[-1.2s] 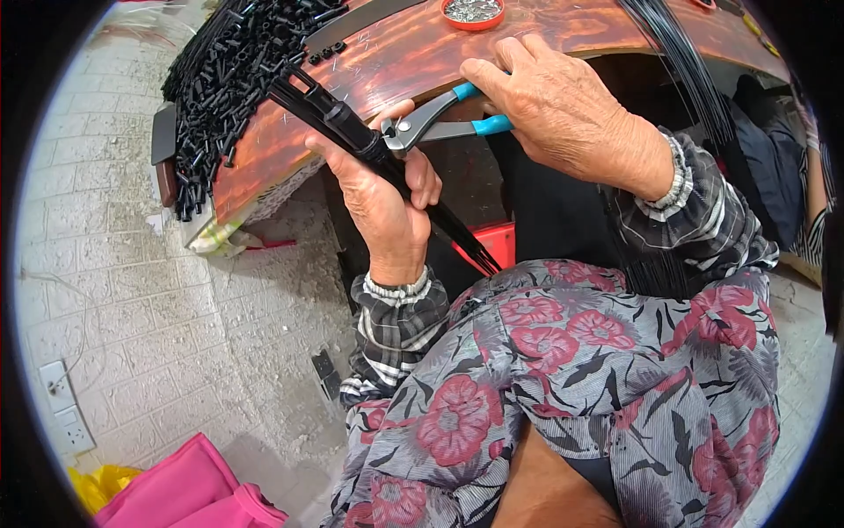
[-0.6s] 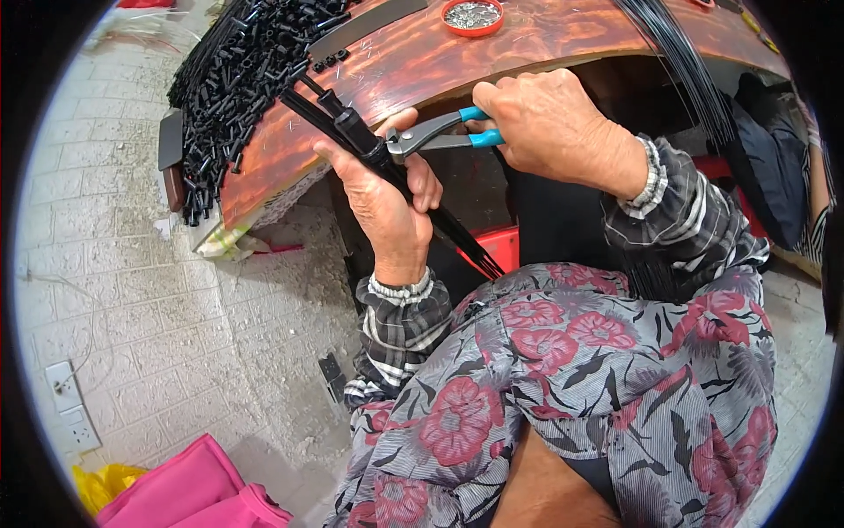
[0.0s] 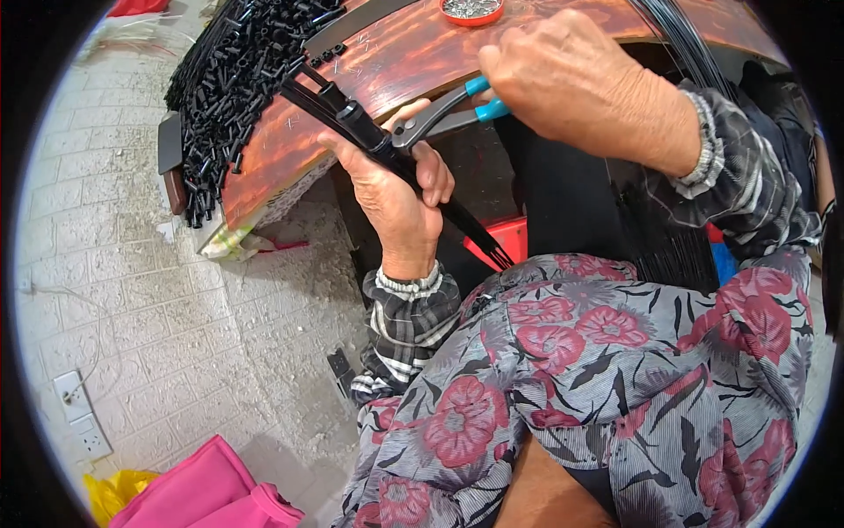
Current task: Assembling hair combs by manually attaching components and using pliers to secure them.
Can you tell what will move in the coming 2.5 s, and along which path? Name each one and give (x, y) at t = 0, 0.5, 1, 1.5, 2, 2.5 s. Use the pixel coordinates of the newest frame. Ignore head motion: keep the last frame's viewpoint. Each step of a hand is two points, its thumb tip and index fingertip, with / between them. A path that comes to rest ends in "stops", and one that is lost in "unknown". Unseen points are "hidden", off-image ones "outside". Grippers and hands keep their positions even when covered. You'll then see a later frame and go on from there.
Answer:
bundle of black ribs with plastic fittings: (398, 166) (387, 180) (320, 210) (474, 125) (382, 177) (393, 165)
pliers with teal handles: (447, 112) (456, 58) (448, 50) (448, 50) (448, 50) hidden
left hand: (324, 160)/(433, 121) (312, 167)/(396, 115) (193, 284)/(217, 174) (436, 208)/(481, 220) (343, 133)/(341, 106) (358, 127)/(387, 104)
right hand: (524, 94)/(530, 81) (493, 51)/(506, 38) (464, 274)/(466, 258) (445, 161)/(457, 162) (458, 256)/(493, 226) (341, 116)/(346, 105)

